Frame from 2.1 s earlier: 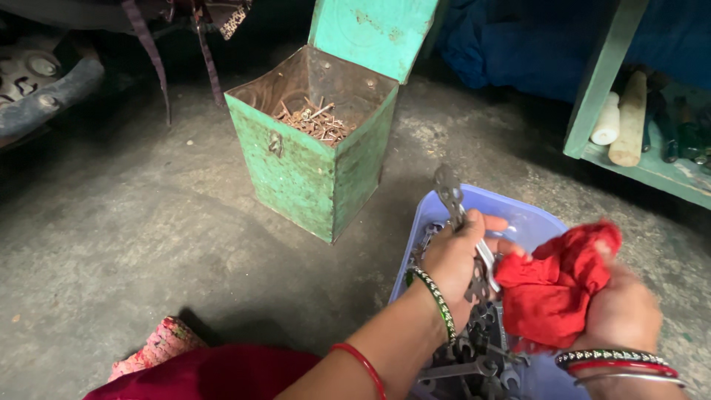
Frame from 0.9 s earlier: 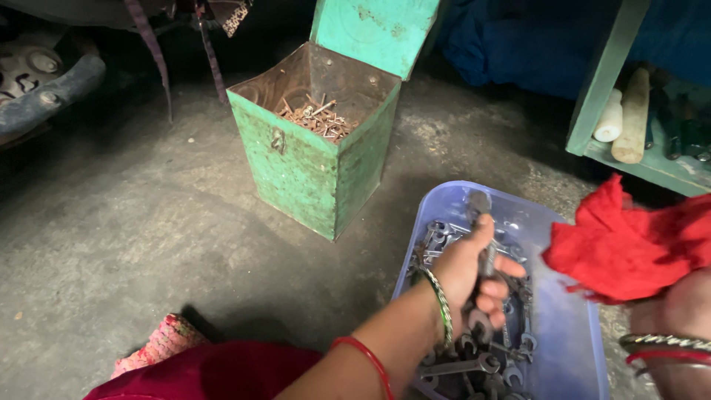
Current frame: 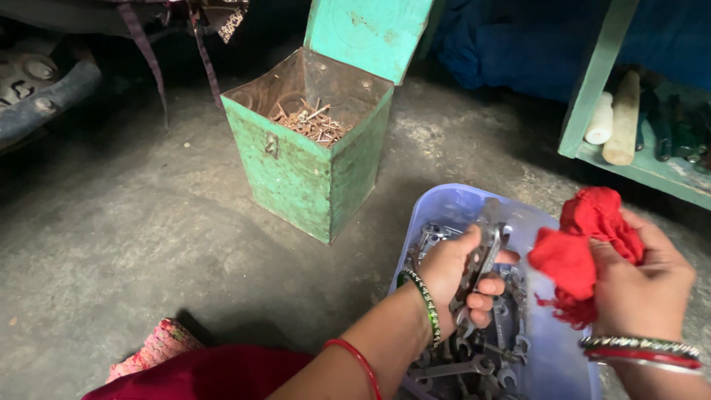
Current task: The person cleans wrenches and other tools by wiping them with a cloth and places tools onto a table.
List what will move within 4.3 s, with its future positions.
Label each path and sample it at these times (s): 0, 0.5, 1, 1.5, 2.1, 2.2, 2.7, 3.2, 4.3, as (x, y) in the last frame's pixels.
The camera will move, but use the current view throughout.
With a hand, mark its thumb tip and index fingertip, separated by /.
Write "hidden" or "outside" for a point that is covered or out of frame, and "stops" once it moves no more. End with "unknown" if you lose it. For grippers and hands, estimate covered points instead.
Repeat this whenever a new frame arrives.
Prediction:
red cloth: (580, 250) (541, 265) (525, 246) (561, 257) (571, 260) (572, 260) (578, 264) (538, 254) (522, 250)
bunch of wrenches with perforated flat spanner: (481, 264) (492, 285) (501, 316) (507, 321) (509, 287) (509, 289) (514, 281) (498, 247) hidden
left hand: (470, 225)/(510, 260) (508, 242)/(518, 280) (507, 286)/(522, 279) (535, 301)/(527, 299) (514, 244)/(533, 279) (512, 247)/(533, 286) (519, 257)/(518, 275) (492, 266)/(477, 273) (478, 272)/(472, 255)
right hand: (593, 232)/(604, 206) (538, 242)/(530, 231) (518, 247)/(529, 220) (568, 249)/(575, 224) (574, 256)/(570, 235) (568, 252)/(567, 233) (579, 235)/(565, 221) (550, 253)/(558, 210) (529, 280)/(519, 233)

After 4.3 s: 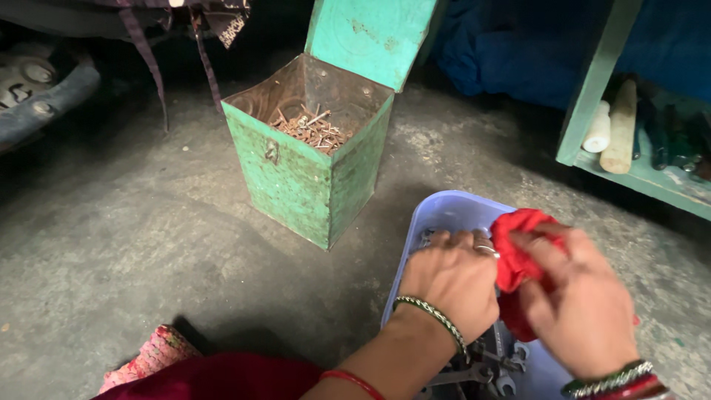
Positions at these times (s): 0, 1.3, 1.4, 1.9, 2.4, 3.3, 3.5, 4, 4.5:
red cloth: (522, 258) (572, 236) (545, 242) (558, 252) (524, 243) (517, 279) (535, 291) (482, 309) (488, 297)
bunch of wrenches with perforated flat spanner: hidden (490, 251) (483, 269) (489, 251) (473, 279) (470, 251) (472, 244) (482, 222) (493, 217)
left hand: (478, 280)/(472, 263) (482, 236)/(495, 260) (486, 238)/(497, 262) (484, 235)/(494, 263) (489, 244)/(501, 266) (470, 234)/(477, 256) (466, 232)/(479, 248) (466, 233)/(481, 245) (476, 233)/(498, 235)
right hand: (529, 288)/(519, 241) (588, 268)/(569, 213) (564, 283)/(536, 232) (581, 273)/(560, 231) (550, 292)/(514, 238) (545, 290)/(516, 245) (555, 291)/(533, 256) (505, 325)/(467, 282) (497, 310)/(496, 262)

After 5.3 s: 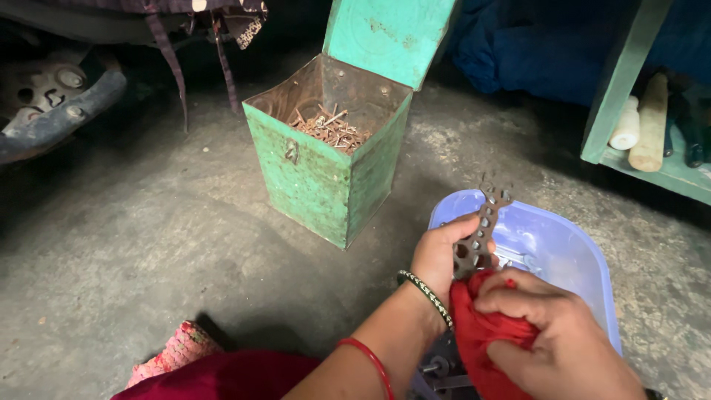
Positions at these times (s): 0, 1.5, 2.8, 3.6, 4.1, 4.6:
red cloth: (489, 331) (560, 250) (534, 254) (561, 255) (587, 287) outside
bunch of wrenches with perforated flat spanner: (480, 231) (512, 239) hidden (514, 239) (525, 237) (683, 170)
left hand: (474, 220)/(488, 227) (500, 268)/(499, 243) (497, 274)/(504, 252) (498, 266)/(502, 234) (520, 261)/(521, 244) (618, 221)/(621, 189)
right hand: (494, 347)/(475, 312) (570, 284)/(558, 237) (537, 302)/(524, 261) (564, 287)/(565, 238) (607, 273)/(611, 238) outside

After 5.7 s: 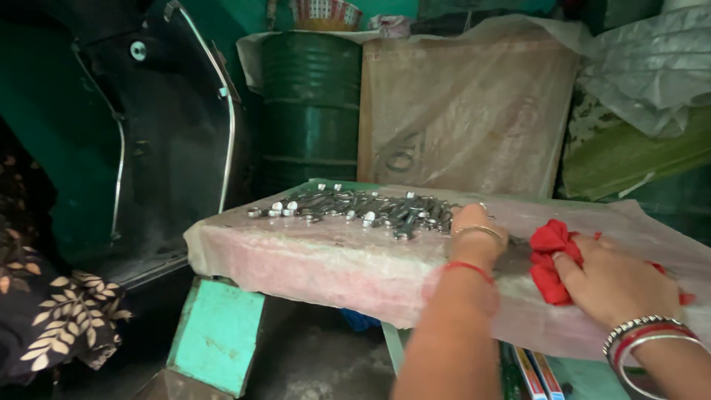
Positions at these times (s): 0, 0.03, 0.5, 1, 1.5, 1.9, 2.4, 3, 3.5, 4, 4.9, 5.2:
red cloth: (553, 258) (554, 257) (560, 281) outside outside outside outside stops
left hand: (503, 231)/(494, 220) (502, 232)/(492, 220) (527, 262)/(522, 236) outside outside outside outside outside outside outside outside outside
right hand: (564, 255)/(581, 243) (563, 256)/(580, 242) (562, 297)/(574, 264) outside outside outside outside outside outside outside outside outside

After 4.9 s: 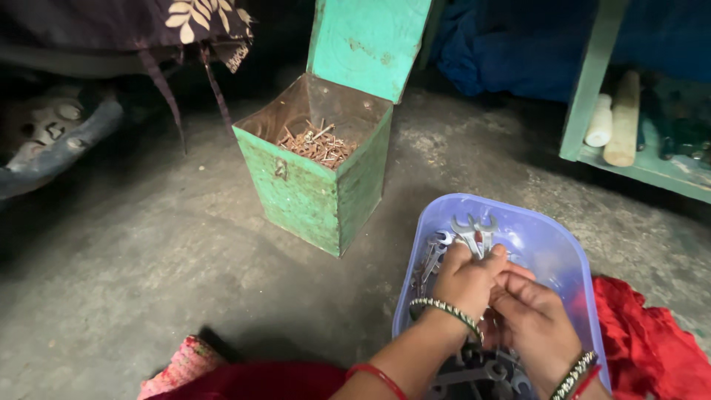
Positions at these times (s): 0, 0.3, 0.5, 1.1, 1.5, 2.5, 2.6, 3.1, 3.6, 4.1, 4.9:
pair of silver open-end wrenches: (478, 247) (489, 251) (489, 255) (495, 260) (465, 247) (475, 261) (467, 263) (481, 271) (521, 239) outside outside
left hand: (499, 247)/(497, 250) (490, 247)/(502, 258) (499, 247)/(512, 258) (505, 244)/(517, 259) (484, 259)/(494, 251) (481, 273)/(488, 254) (472, 272)/(478, 255) (490, 268)/(493, 255) (533, 255)/(533, 249) outside outside
right hand: (491, 283)/(475, 276) (502, 289)/(490, 276) (509, 276)/(495, 271) (499, 284)/(484, 267) (488, 302)/(481, 245) (489, 307)/(486, 271) (489, 313)/(477, 276) (477, 306)/(475, 293) (513, 287)/(499, 265) outside outside

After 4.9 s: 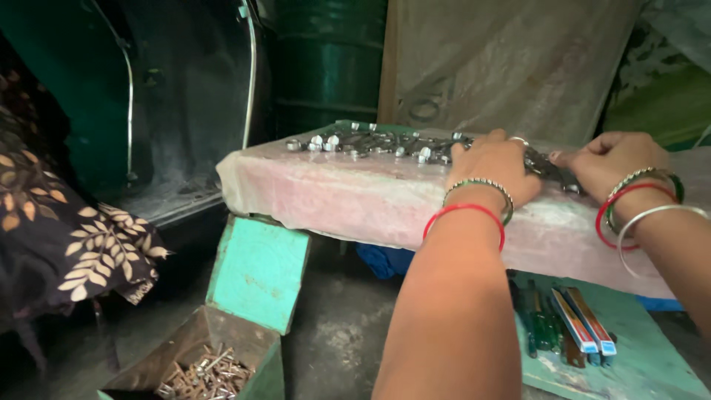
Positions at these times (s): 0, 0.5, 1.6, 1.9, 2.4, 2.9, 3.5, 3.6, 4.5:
pair of silver open-end wrenches: (547, 169) (533, 162) (635, 183) (635, 183) hidden hidden hidden hidden hidden
left hand: (527, 180)/(518, 157) (525, 183)/(512, 179) outside/(479, 391) outside outside outside outside outside outside
right hand: (552, 159)/(578, 172) (538, 177)/(541, 173) outside/(470, 382) outside outside outside outside outside outside

